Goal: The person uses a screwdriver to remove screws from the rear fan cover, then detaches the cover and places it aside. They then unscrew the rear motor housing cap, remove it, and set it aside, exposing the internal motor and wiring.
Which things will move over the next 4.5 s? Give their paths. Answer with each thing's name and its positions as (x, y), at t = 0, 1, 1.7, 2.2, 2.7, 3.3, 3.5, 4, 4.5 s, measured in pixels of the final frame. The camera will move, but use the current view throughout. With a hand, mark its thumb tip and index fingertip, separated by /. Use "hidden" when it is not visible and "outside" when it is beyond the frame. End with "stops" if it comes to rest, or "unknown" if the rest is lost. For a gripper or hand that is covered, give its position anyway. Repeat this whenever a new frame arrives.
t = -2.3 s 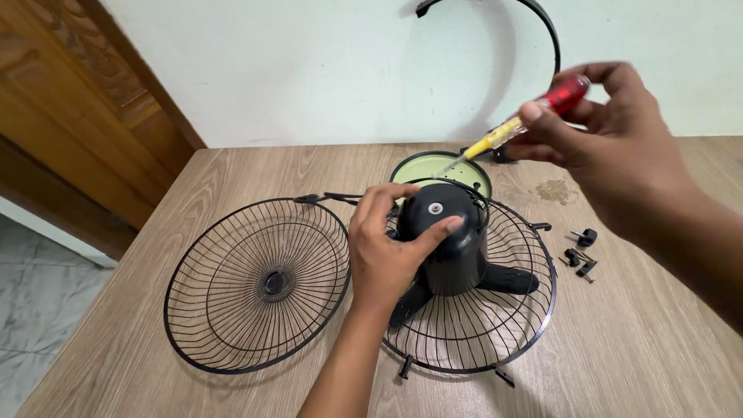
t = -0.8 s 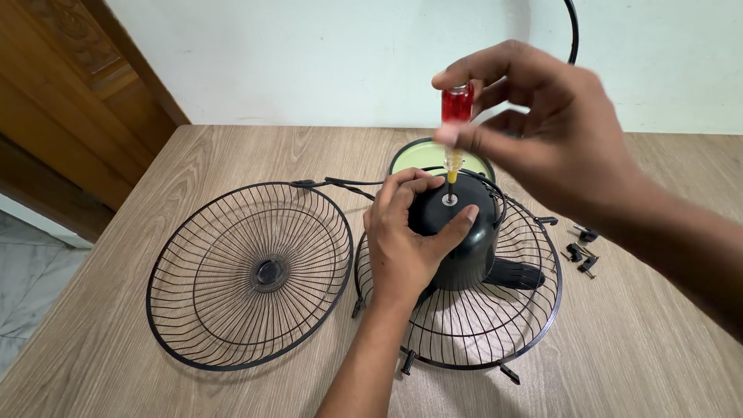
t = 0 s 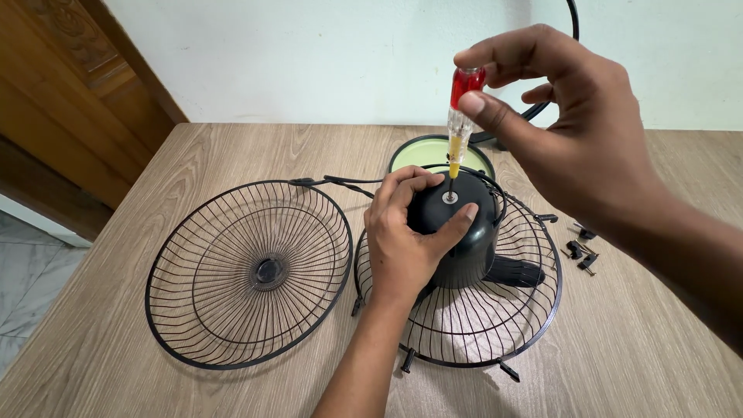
red-capped tester screwdriver: (460, 130) (462, 130) (463, 122) (471, 122) (468, 113) (478, 115) (533, 95) (516, 184) (513, 185)
left hand: (476, 211)/(438, 187) (475, 210)/(439, 188) (476, 209)/(439, 185) (476, 209)/(437, 185) (476, 208)/(439, 183) (481, 210)/(443, 183) (466, 210)/(442, 185) (442, 205)/(457, 198) (464, 199)/(439, 188)
right hand: (463, 110)/(467, 70) (463, 107)/(467, 66) (478, 95)/(471, 70) (461, 95)/(484, 63) (475, 93)/(489, 59) (482, 101)/(494, 46) (559, 63)/(554, 20) (467, 228)/(458, 177) (462, 231)/(456, 177)

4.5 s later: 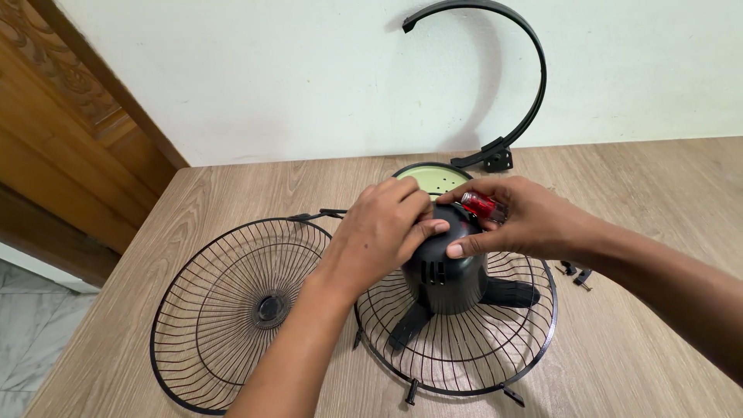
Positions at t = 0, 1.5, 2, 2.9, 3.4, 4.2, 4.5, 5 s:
red-capped tester screwdriver: (492, 210) (460, 156) (442, 162) (428, 159) (432, 157) (427, 156) (426, 157) (414, 155)
left hand: (447, 228)/(423, 219) (455, 257)/(426, 214) stops
right hand: (448, 259)/(440, 205) (460, 147)/(480, 97) (441, 163)/(445, 110) (419, 150)/(425, 105) (415, 147)/(431, 96) (415, 144)/(419, 101) (415, 143)/(411, 104) (402, 136)/(401, 96)

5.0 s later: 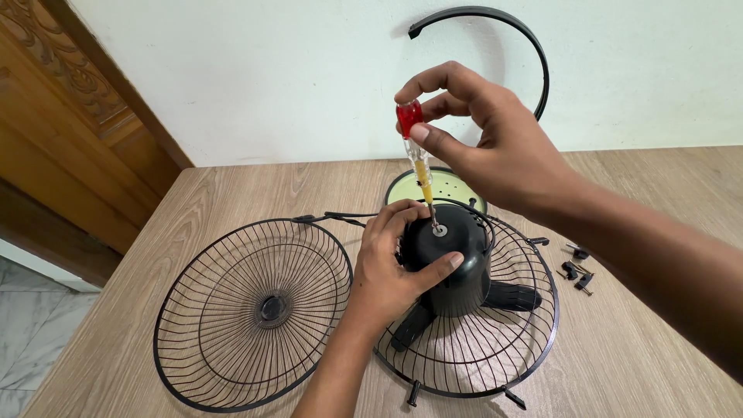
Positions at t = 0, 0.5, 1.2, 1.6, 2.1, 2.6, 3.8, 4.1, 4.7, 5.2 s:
red-capped tester screwdriver: (419, 159) (430, 159) (432, 162) (436, 162) (430, 159) (507, 122) (486, 194) (484, 193) (473, 189) (500, 184)
metal screw: (439, 229) (441, 229) (440, 230) (439, 230) (440, 230) (443, 226) (438, 221) (436, 222) (437, 205) hidden
left hand: (462, 262)/(428, 216) (462, 262)/(432, 216) (461, 261)/(432, 218) (462, 264)/(431, 219) (462, 262)/(430, 218) (444, 235)/(438, 209) (436, 223)/(435, 217) (438, 216)/(422, 218) (436, 194)/(424, 205) (442, 235)/(441, 224)
right hand: (408, 141)/(408, 102) (411, 134)/(415, 100) (406, 150)/(419, 104) (412, 155)/(432, 106) (419, 148)/(421, 96) (497, 93)/(494, 43) (456, 207)/(464, 203) (446, 210)/(459, 203) (433, 215)/(446, 199) (465, 196)/(466, 196)

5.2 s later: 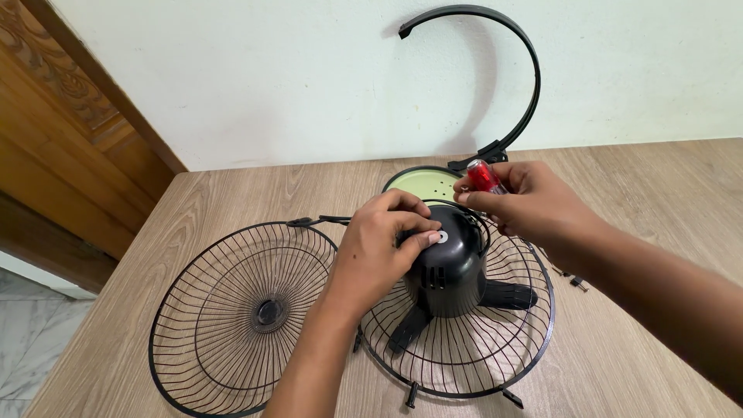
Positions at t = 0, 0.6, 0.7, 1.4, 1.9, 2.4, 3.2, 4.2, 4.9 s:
red-capped tester screwdriver: (492, 185) (488, 204) (488, 202) (651, 280) (617, 294) (617, 291) (560, 223) (508, 213) (453, 241)
metal screw: hidden hidden hidden hidden hidden (584, 318) (607, 347) stops
small silver washer: (442, 237) (442, 215) (442, 212) (525, 273) (580, 312) stops
small black knob: hidden hidden hidden hidden hidden hidden (395, 256) (393, 259) (364, 268)
left hand: (435, 238)/(434, 227) (438, 223)/(429, 223) (442, 210)/(433, 213) (454, 197)/(452, 193) (445, 201)/(448, 196) (435, 226)/(419, 199) (396, 266)/(394, 244) (381, 252)/(381, 254) (351, 257)/(374, 279)
right hand: (458, 198)/(459, 197) (451, 220)/(460, 218) (450, 218)/(459, 219) (588, 269)/(607, 277) (594, 315)/(618, 315) (587, 306)/(609, 307) (513, 208)/(516, 232) (458, 234)/(452, 207) (417, 288)/(404, 231)

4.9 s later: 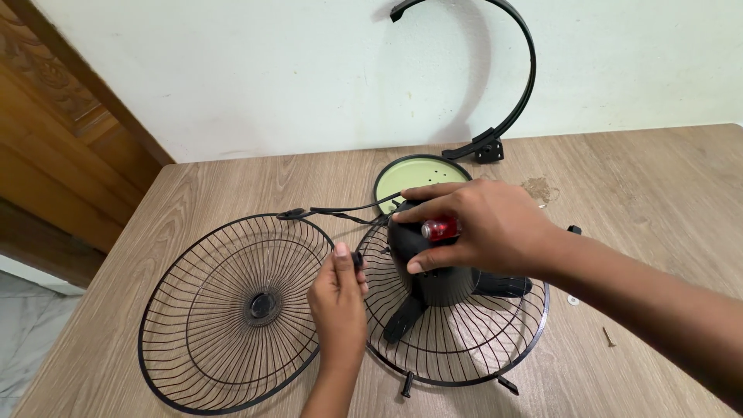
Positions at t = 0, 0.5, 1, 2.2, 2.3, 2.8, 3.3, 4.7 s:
red-capped tester screwdriver: (447, 230) (466, 177) (604, 223) (576, 264) (575, 254) (445, 216) (437, 225) (534, 202)
black fan motor with rear wire grille: (441, 269) (443, 267) (443, 267) (443, 267) (443, 267) (439, 267) (437, 270) (468, 261)
small black knob: (356, 260) (397, 207) (550, 203) (560, 270) (555, 276) stops
left hand: (343, 248)/(367, 270) (409, 219)/(384, 191) (396, 233)/(373, 205) (375, 252)/(370, 235) (377, 254)/(375, 241) (384, 257)/(381, 243) (382, 254)/(377, 254) (449, 244)/(442, 237)
right hand: (411, 279)/(397, 221) (410, 204)/(409, 197) (549, 200)/(553, 214) (552, 279)/(567, 257) (545, 260)/(564, 254) (409, 261)/(397, 208) (405, 282)/(395, 217) (497, 253)/(469, 208)

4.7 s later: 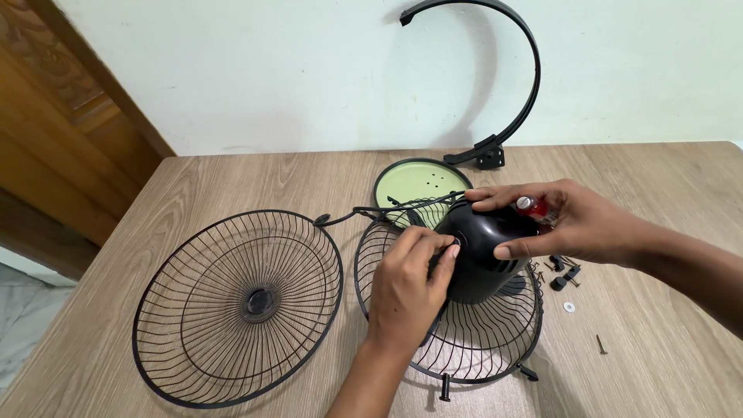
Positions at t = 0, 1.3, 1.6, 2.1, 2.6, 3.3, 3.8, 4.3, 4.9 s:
left hand: (455, 248)/(447, 242) (450, 247)/(442, 242) (441, 249)/(436, 243) (447, 250)/(444, 237) (452, 250)/(449, 236) (443, 252)/(450, 235) (448, 247)/(440, 237) (450, 241)/(433, 237) (447, 241)/(441, 229)
right hand: (502, 259)/(474, 214) (495, 255)/(469, 215) (495, 259)/(466, 215) (497, 257)/(470, 215) (492, 255)/(466, 212) (490, 254)/(467, 212) (488, 252)/(466, 210) stops

